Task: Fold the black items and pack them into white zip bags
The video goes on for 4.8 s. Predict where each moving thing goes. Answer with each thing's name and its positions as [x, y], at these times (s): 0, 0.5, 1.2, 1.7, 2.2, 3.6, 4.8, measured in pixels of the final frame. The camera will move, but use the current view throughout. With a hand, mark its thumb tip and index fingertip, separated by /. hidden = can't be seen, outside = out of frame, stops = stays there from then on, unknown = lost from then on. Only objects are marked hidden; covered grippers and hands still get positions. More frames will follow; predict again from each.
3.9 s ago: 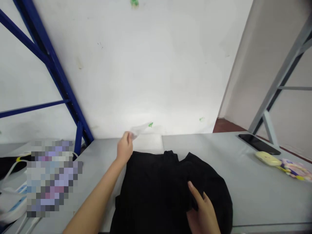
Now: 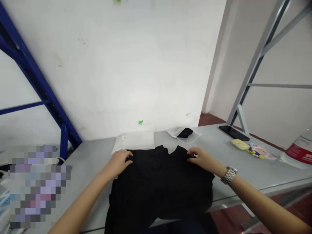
black fabric garment: [160, 170] [163, 184] [146, 181] [156, 179] [158, 168] [174, 168] hidden
frosted white zip bag: [134, 141] [134, 141] [134, 141] [134, 141] [134, 141] [135, 138] [162, 156]
left hand: [131, 158]/[133, 156] [126, 218]/[128, 208] [134, 206]/[132, 180] [129, 191]/[130, 178] [140, 183]/[139, 183] [130, 143]/[133, 146] [165, 183]/[168, 190]
right hand: [188, 157]/[187, 155] [207, 182]/[203, 169] [153, 183]/[144, 176] [173, 172]/[177, 172] [174, 162]/[175, 159] [174, 165]/[169, 162] unknown

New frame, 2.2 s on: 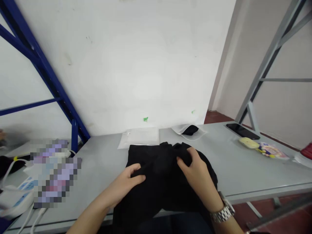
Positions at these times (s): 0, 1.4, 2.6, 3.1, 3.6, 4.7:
black fabric garment: [163, 164] [178, 164] hidden [171, 131] stops
frosted white zip bag: [139, 138] [141, 135] [167, 152] [168, 131] stops
black fabric garment: hidden hidden [144, 172] [144, 172] [162, 182] [165, 160]
left hand: [146, 176]/[145, 177] [136, 139]/[138, 142] [170, 178]/[172, 184] unknown
right hand: [179, 158]/[180, 155] [179, 162]/[174, 158] unknown

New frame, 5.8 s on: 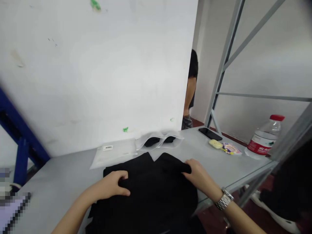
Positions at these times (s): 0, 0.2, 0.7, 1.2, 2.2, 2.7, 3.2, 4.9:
black fabric garment: [155, 181] [156, 179] [143, 172] [135, 185] [145, 175] [147, 175] [153, 179] [142, 195]
frosted white zip bag: [114, 153] [114, 153] [114, 153] [114, 153] [114, 153] [114, 153] [117, 151] [139, 204]
left hand: [128, 192]/[123, 186] [129, 188]/[124, 185] [136, 175]/[136, 179] unknown
right hand: [184, 171]/[182, 167] [184, 163]/[183, 161] [152, 158]/[150, 154] [141, 192]/[140, 175] [150, 175]/[148, 164] [158, 176]/[154, 162] [157, 181]/[159, 171] [152, 185]/[148, 181]

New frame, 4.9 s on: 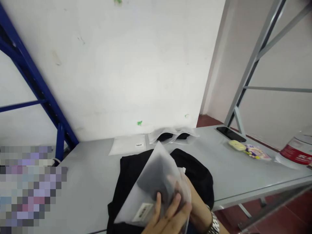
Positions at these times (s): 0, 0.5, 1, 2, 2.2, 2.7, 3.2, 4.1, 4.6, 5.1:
black fabric garment: [157, 181] [167, 142] [173, 120] [169, 134] stops
frosted white zip bag: [154, 189] [166, 180] [175, 121] [171, 135] stops
black fabric garment: [128, 179] [128, 179] [128, 179] [128, 179] [166, 189] [160, 178] [159, 165] [167, 168] [138, 175] [133, 180]
left hand: [171, 220]/[186, 212] [173, 217]/[178, 222] [136, 160]/[137, 156] unknown

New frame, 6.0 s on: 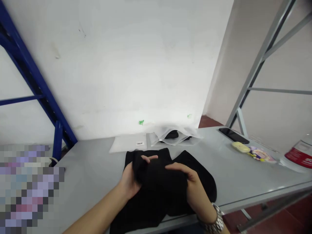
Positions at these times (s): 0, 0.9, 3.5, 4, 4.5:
black fabric garment: [160, 179] [174, 175] hidden [179, 124] [179, 124]
frosted white zip bag: [129, 143] [130, 143] hidden [180, 125] [180, 125]
black fabric garment: hidden hidden [151, 173] [151, 173] [162, 183]
left hand: [148, 159]/[152, 161] [124, 151]/[125, 148] [170, 215]/[169, 199] unknown
right hand: [171, 173]/[164, 167] [174, 172]/[173, 163] unknown

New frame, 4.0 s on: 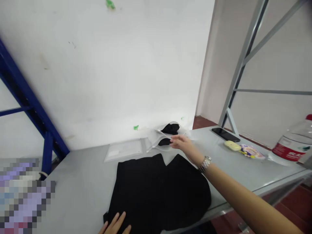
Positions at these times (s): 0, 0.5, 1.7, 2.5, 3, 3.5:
black fabric garment: [158, 192] [157, 191] [165, 192] [140, 201] [141, 215] [160, 208]
right hand: [173, 141]/[171, 140] [202, 195]/[196, 194] [204, 178]/[201, 170] [134, 211]/[128, 194] outside [170, 220]/[164, 202]

